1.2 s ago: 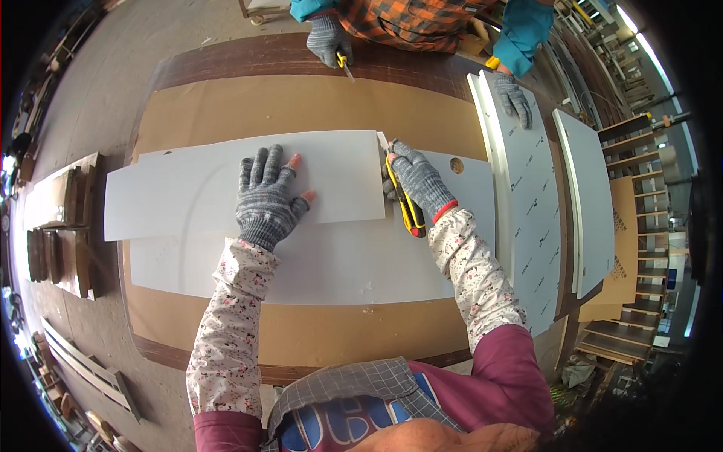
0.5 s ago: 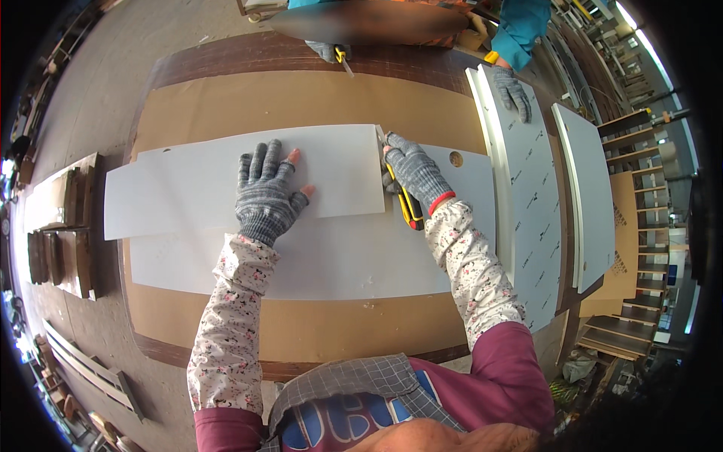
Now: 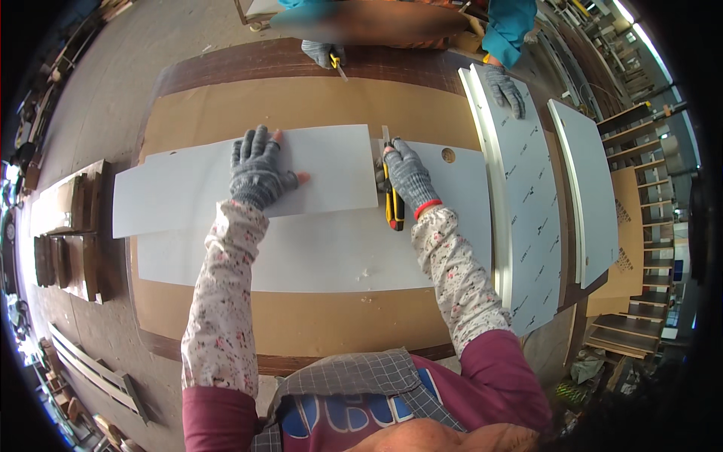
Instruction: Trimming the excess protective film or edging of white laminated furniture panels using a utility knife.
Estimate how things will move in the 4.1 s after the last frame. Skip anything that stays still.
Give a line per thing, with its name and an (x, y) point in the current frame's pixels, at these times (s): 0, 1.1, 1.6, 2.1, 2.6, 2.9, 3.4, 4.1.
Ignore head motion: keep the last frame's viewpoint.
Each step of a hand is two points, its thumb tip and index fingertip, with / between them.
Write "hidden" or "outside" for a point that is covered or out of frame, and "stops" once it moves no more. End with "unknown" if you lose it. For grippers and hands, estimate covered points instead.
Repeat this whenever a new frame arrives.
narrow white laminated panel: (246, 177) (300, 340) (293, 350) (291, 352) (293, 341) (279, 326) (241, 305) (241, 305)
yellow and black utility knife: (392, 190) (396, 314) (398, 324) (400, 321) (397, 324) (413, 317) (399, 339) (366, 366)
left hand: (301, 169)/(276, 131) (251, 322)/(224, 308) (256, 319)/(261, 315) (255, 319)/(261, 318) (254, 316)/(260, 316) (279, 314)/(286, 309) (337, 309)/(334, 293) (211, 242)/(194, 217)
right hand: (383, 150)/(381, 153) (389, 295)/(387, 286) (390, 307)/(386, 298) (390, 305)/(386, 297) (391, 307)/(386, 298) (414, 295)/(411, 287) (403, 327)/(394, 323) (375, 357)/(365, 352)

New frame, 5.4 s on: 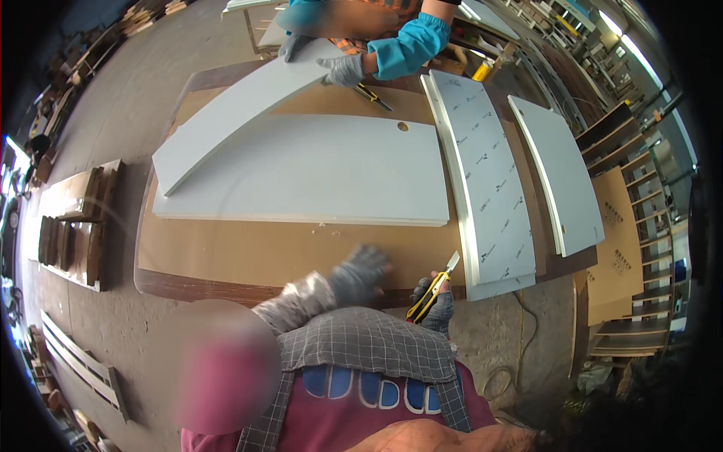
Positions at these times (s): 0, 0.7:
yellow and black utility knife: (433, 292) (452, 286)
left hand: (378, 287)/(380, 260) (399, 304)/(402, 297)
right hand: (448, 282)/(434, 274) (471, 274)/(458, 264)

